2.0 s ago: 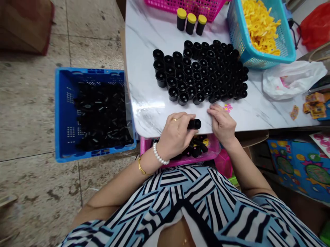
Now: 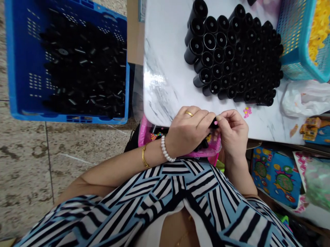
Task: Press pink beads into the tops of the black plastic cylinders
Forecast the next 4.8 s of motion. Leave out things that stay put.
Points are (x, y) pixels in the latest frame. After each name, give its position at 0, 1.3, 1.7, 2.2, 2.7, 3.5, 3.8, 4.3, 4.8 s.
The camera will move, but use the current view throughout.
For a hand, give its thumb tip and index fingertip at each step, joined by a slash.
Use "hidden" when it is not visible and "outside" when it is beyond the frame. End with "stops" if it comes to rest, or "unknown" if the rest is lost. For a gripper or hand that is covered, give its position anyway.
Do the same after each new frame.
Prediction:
black plastic cylinder: (211, 89) (211, 89) (211, 89) (213, 96) (215, 105) (214, 112) (215, 115) stops
small pink bead: hidden hidden hidden hidden (234, 115) (234, 115) (231, 123) (222, 118) hidden
left hand: (211, 125)/(213, 116) (198, 145)/(207, 137) (213, 103)/(205, 80) (209, 100)/(213, 87) (215, 117)/(221, 98) (211, 117)/(216, 104) (211, 120)/(217, 107) (213, 118)/(216, 107) (213, 117)/(212, 110)
right hand: (218, 116)/(220, 120) (240, 129)/(237, 132) (254, 117)/(254, 115) (251, 120)/(249, 119) (243, 120)/(245, 115) (241, 124)/(240, 121) (236, 123)/(235, 123) (224, 117)/(227, 113) (217, 113)/(221, 114)

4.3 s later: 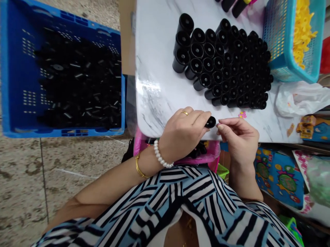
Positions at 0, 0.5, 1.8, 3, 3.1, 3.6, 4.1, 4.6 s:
left hand: (208, 126)/(210, 115) (207, 125)/(206, 118) (205, 124)/(205, 120) (214, 130)/(225, 110) (212, 131)/(221, 108) (210, 129)/(210, 121) stops
right hand: (218, 125)/(221, 120) (211, 121)/(215, 121) (208, 117)/(214, 117) (227, 138)/(233, 128) (221, 144)/(227, 132) (216, 131)/(215, 127) (213, 129)/(214, 125) (212, 124)/(218, 125)

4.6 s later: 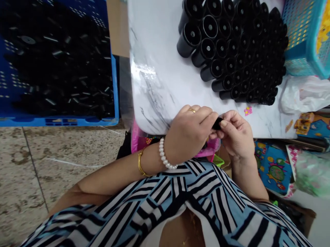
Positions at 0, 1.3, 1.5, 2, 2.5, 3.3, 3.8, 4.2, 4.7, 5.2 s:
black plastic cylinder: hidden (210, 119) (218, 128) (213, 123) (214, 126) (216, 129) (202, 158) hidden hidden hidden
black plastic cylinder: (189, 39) (189, 39) (189, 39) (189, 39) (189, 39) (189, 39) (189, 39) (189, 39) (181, 65) (206, 125)
small pink bead: hidden (223, 111) (223, 111) (222, 119) (221, 130) hidden hidden hidden hidden hidden
left hand: (218, 125)/(216, 119) (211, 126)/(219, 114) (216, 131)/(224, 121) (214, 129)/(218, 117) (214, 130)/(216, 120) (214, 131)/(218, 122) (211, 155)/(217, 138) (208, 61)/outside (202, 90)/(199, 47) (208, 128)/(214, 121)
right hand: (221, 121)/(226, 123) (239, 126)/(234, 124) (232, 116)/(229, 112) (214, 141)/(213, 135) (226, 131)/(224, 128) (221, 129)/(225, 125) (241, 130)/(238, 131) (257, 117)/(255, 117) (245, 119)/(246, 114) (227, 126)/(231, 118)

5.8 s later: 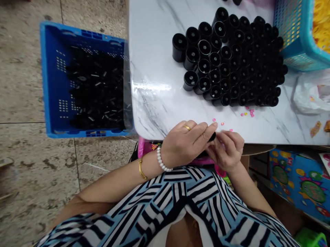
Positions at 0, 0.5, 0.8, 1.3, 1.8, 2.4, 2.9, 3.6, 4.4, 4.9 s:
left hand: (211, 142)/(216, 124) (211, 140)/(212, 125) (209, 138)/(212, 123) (209, 139)/(212, 124) (209, 139)/(211, 124) (211, 139)/(209, 127) (200, 181)/(205, 148) (201, 138)/(205, 121) (203, 141)/(200, 128) (197, 142)/(199, 132)
right hand: (209, 144)/(211, 136) (221, 141)/(219, 133) (214, 140)/(211, 132) (211, 137)/(212, 136) (210, 130)/(215, 131) (208, 130)/(214, 127) (210, 152)/(211, 152) (227, 138)/(235, 126) (210, 144)/(207, 142) (199, 140)/(199, 143)

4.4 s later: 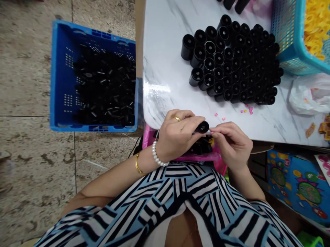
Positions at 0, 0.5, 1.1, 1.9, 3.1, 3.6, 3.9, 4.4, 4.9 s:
black plastic cylinder: (196, 77) (196, 77) (196, 77) (209, 117) (203, 109) (205, 115) (207, 118) (208, 119) (205, 117)
small pink bead: (216, 115) (216, 115) (216, 115) (216, 115) hidden hidden (211, 123) hidden hidden
left hand: (206, 133)/(204, 120) (201, 133)/(203, 124) (198, 94)/(190, 65) (210, 125)/(210, 113) (204, 115)/(206, 102) (206, 118)/(209, 109) (207, 122)/(209, 112) stops
right hand: (213, 135)/(211, 132) (202, 131)/(203, 133) (240, 119)/(241, 118) (221, 119)/(224, 119) (216, 135)/(214, 130) (203, 138)/(201, 135) (213, 126)/(213, 121) (207, 116)/(215, 117) (225, 119)/(232, 124)

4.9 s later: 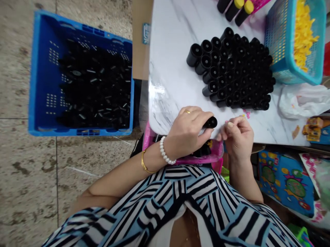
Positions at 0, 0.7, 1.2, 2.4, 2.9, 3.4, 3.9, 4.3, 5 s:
black plastic cylinder: hidden (212, 126) (212, 125) (212, 123) (202, 141) hidden hidden hidden hidden
black plastic cylinder: (210, 89) (210, 89) (210, 89) (210, 89) (210, 89) (210, 89) (210, 119) (209, 126) (211, 126)
black plastic cylinder: hidden (218, 95) (218, 95) (218, 95) (218, 95) (218, 95) (215, 107) (212, 112) (212, 112)
left hand: (211, 127)/(213, 118) (216, 130)/(220, 118) (211, 129)/(216, 118) (210, 126)/(210, 121) (200, 152)/(211, 144) (208, 101)/(205, 83) (209, 121)/(213, 110) (212, 129)/(211, 120) (209, 128)/(210, 122)
right hand: (228, 124)/(234, 129) (225, 135)/(228, 128) (223, 130)/(225, 130) (208, 122)/(217, 120) (222, 136)/(224, 137) (222, 132)/(226, 122) (220, 139)/(218, 138) (216, 128)/(217, 128) (214, 123)/(220, 125)

